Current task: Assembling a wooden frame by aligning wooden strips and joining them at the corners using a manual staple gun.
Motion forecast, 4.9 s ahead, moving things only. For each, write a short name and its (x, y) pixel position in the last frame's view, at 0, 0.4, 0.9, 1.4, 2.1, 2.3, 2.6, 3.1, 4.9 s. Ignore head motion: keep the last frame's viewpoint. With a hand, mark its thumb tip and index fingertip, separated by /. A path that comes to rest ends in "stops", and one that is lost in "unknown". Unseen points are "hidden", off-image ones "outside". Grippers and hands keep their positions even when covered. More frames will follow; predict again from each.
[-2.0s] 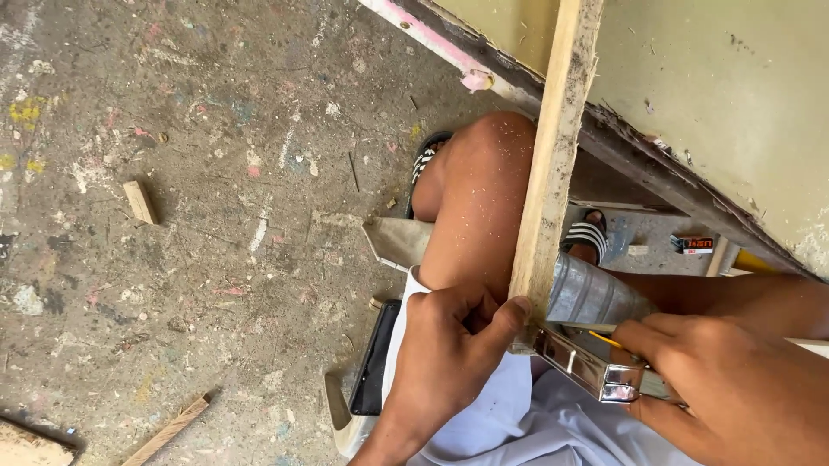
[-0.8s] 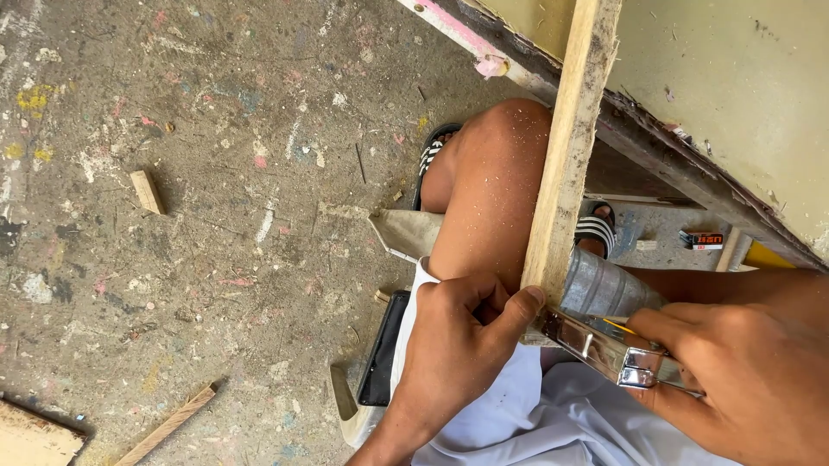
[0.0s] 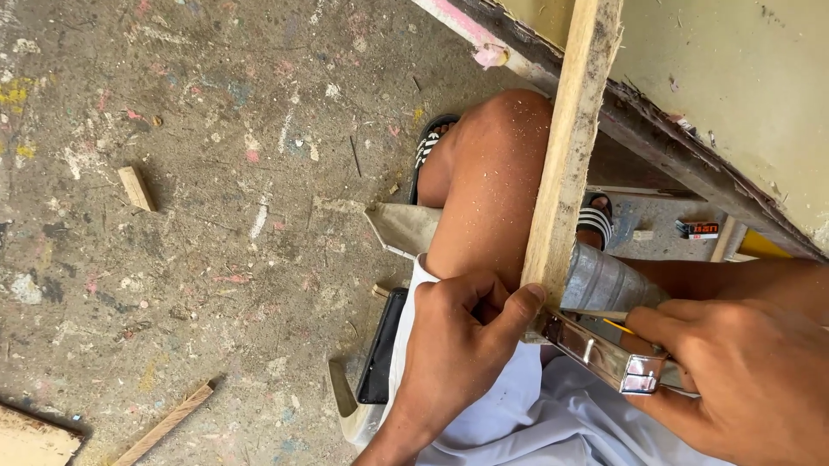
wooden frame: (567, 166) (565, 167) (578, 146) (582, 128) (580, 128) (580, 132) (576, 139) (586, 146) outside
metal staple gun: (611, 353) (608, 359) (630, 334) (606, 341) (600, 345) (599, 347) (594, 347) (587, 337) outside
left hand: (535, 290)/(491, 335) (535, 289)/(491, 334) (541, 297)/(516, 338) (540, 295)/(515, 342) (542, 295)/(504, 347) (533, 294)/(504, 346) (513, 283)/(507, 341) (511, 289)/(518, 344) outside
right hand: (632, 392)/(639, 353) (603, 389)/(642, 359) (640, 374)/(671, 356) (630, 383)/(632, 353) (624, 394)/(634, 363) (615, 396)/(628, 361) (603, 390)/(631, 364) (593, 382)/(632, 348) outside

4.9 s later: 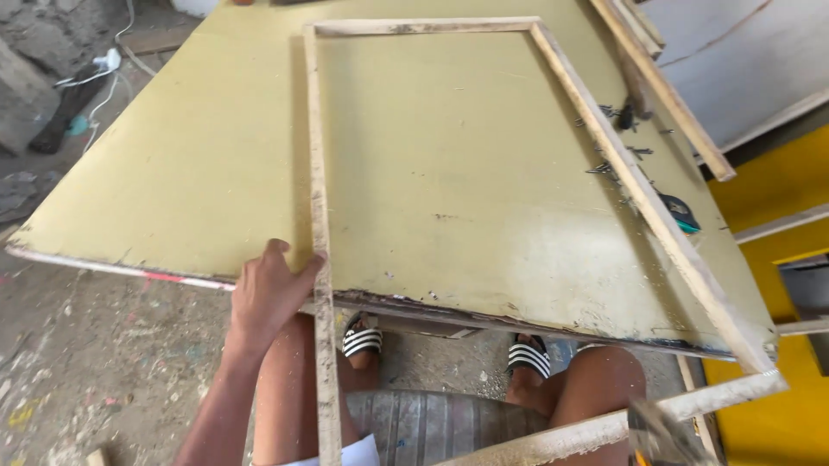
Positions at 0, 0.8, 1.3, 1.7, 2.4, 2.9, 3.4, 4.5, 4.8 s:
wooden frame: (321, 246) (321, 212) (299, 237) (204, 324) (319, 378) (345, 384) (388, 397) (486, 389) (473, 385)
metal staple gun: (663, 438) (516, 195) (516, 195) (516, 195) (516, 195) (515, 195) outside outside outside
left hand: (320, 259)/(287, 252) (326, 170)/(310, 173) (294, 160)/(286, 174) (167, 278)/(171, 307) (250, 352)/(216, 364) (279, 376)/(248, 383) (593, 458)/(587, 425) (668, 436)/(657, 408) (664, 431)/(651, 408)
right hand: outside/(662, 417) (696, 310)/(729, 306) (678, 386)/(671, 384) (633, 225)/(625, 228) (550, 163)/(571, 149) (490, 194)/(512, 189) outside outside (650, 465)/outside

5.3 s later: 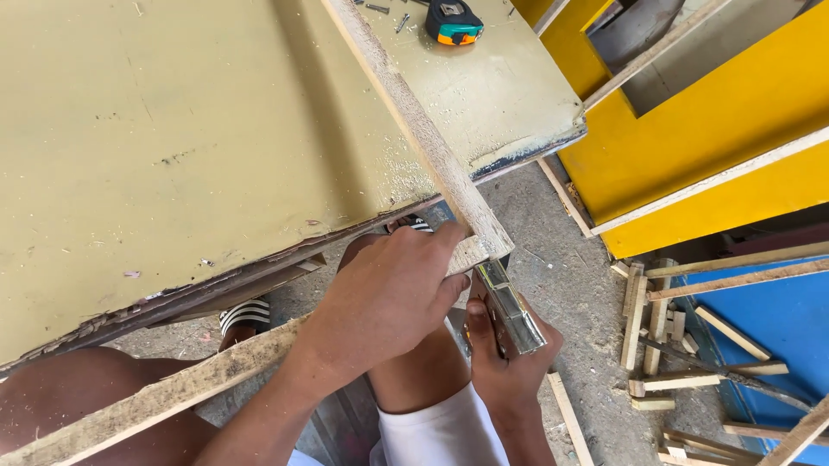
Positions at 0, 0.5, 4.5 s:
metal staple gun: (506, 308) (507, 325) (520, 342)
left hand: (459, 279)/(455, 247) (462, 283)/(450, 256) outside
right hand: (473, 303)/(470, 294) (481, 323)/(489, 299) (502, 367)/(526, 374)

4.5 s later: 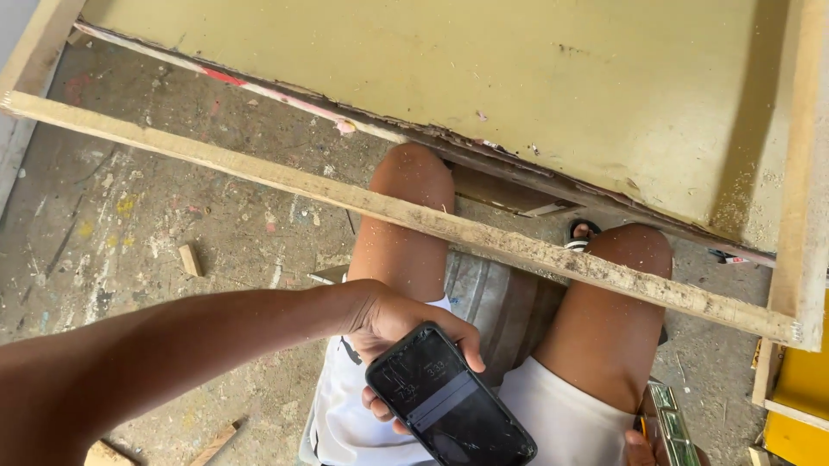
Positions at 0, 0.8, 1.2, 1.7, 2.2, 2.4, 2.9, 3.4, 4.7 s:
wooden frame: (376, 205) (376, 205) (376, 205) (376, 205) (376, 205) (376, 205) (376, 205) (376, 205) (654, 283)
metal staple gun: (668, 425) (664, 420) (664, 419) (664, 418) (667, 421) (666, 422) (664, 431) (674, 424) (828, 433)
black smartphone: (451, 404) (458, 391) (465, 384) (467, 385) (485, 387) (501, 384) (512, 342) (526, 340) (589, 406)
left hand: (479, 371)/(424, 428) (483, 364)/(419, 422) (483, 359)/(424, 419) (485, 361)/(426, 418) (495, 359)/(456, 418) (502, 357)/(481, 415) (516, 389)/(493, 317) (504, 395)/(498, 337) (756, 318)/(791, 328)
right hand: (636, 426)/(651, 452) (629, 419)/(648, 448) (630, 416)/(650, 449) (630, 413)/(652, 446) (632, 417)/(657, 448) (630, 418)/(657, 451) (632, 431)/(655, 454) (645, 429)/outside (790, 417)/(792, 398)

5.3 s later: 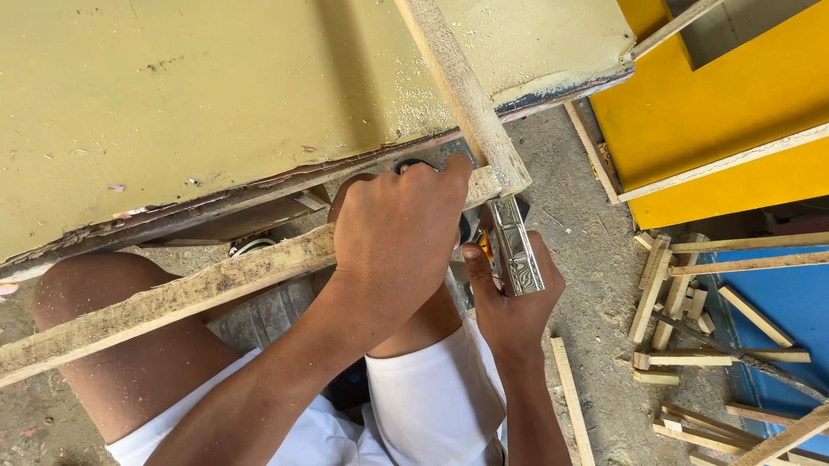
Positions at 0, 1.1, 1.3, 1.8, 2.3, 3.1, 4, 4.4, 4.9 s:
metal staple gun: (510, 246) (518, 241) (528, 228) (552, 267) (541, 270) (538, 263) (520, 247) (521, 248) (528, 238)
left hand: (414, 208)/(443, 194) (425, 190)/(450, 182) (426, 189)/(460, 165) (416, 195)/(457, 179) (420, 199)/(467, 170) (435, 210)/(458, 183) (426, 215)/(457, 191) (428, 217)/(460, 188) (426, 205)/(454, 188)
right hand: (470, 246)/(488, 233) (481, 223)/(491, 224) (488, 213)/(499, 201) (586, 290)/(538, 259) (554, 290)/(513, 268) (513, 292)/(532, 266) (475, 255)/(483, 239) (478, 251)/(487, 239) (487, 236)/(495, 219)

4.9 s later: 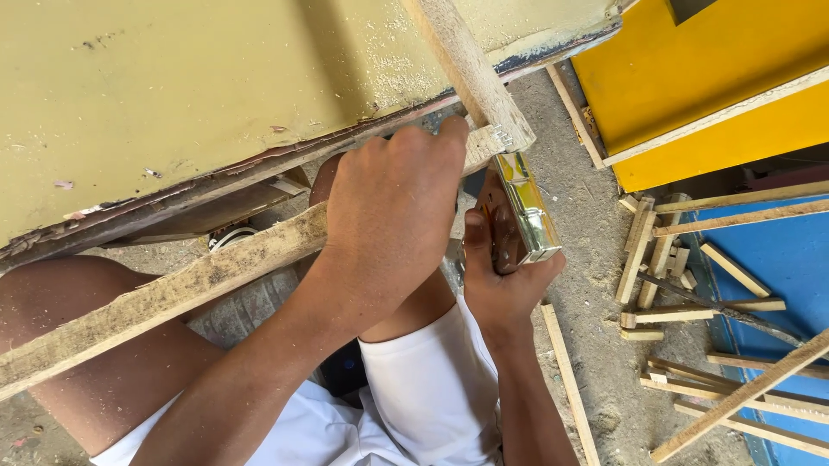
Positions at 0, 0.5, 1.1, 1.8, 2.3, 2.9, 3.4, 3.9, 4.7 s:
wooden frame: (231, 268) (226, 270) (194, 265) (176, 265) (178, 260) (165, 268) (210, 287) (231, 298) (196, 326)
metal staple gun: (518, 211) (530, 244) (540, 218) (541, 207) (549, 197) (558, 236) (538, 261) (532, 267) (507, 276)
left hand: (408, 182)/(438, 161) (454, 189)/(442, 151) (441, 178)/(432, 142) (411, 160)/(427, 136) (429, 168)/(416, 162) (434, 189)/(416, 150) (451, 219)/(423, 192) (452, 222)/(424, 200) (415, 240)/(434, 203)
right hand: (475, 212)/(482, 192) (514, 256)/(493, 257) (492, 237)/(515, 212) (490, 226)/(520, 206) (485, 217)/(573, 199) (545, 253)/(524, 240) (543, 284)/(519, 316) (542, 289)/(560, 274) (462, 286)/(481, 271)

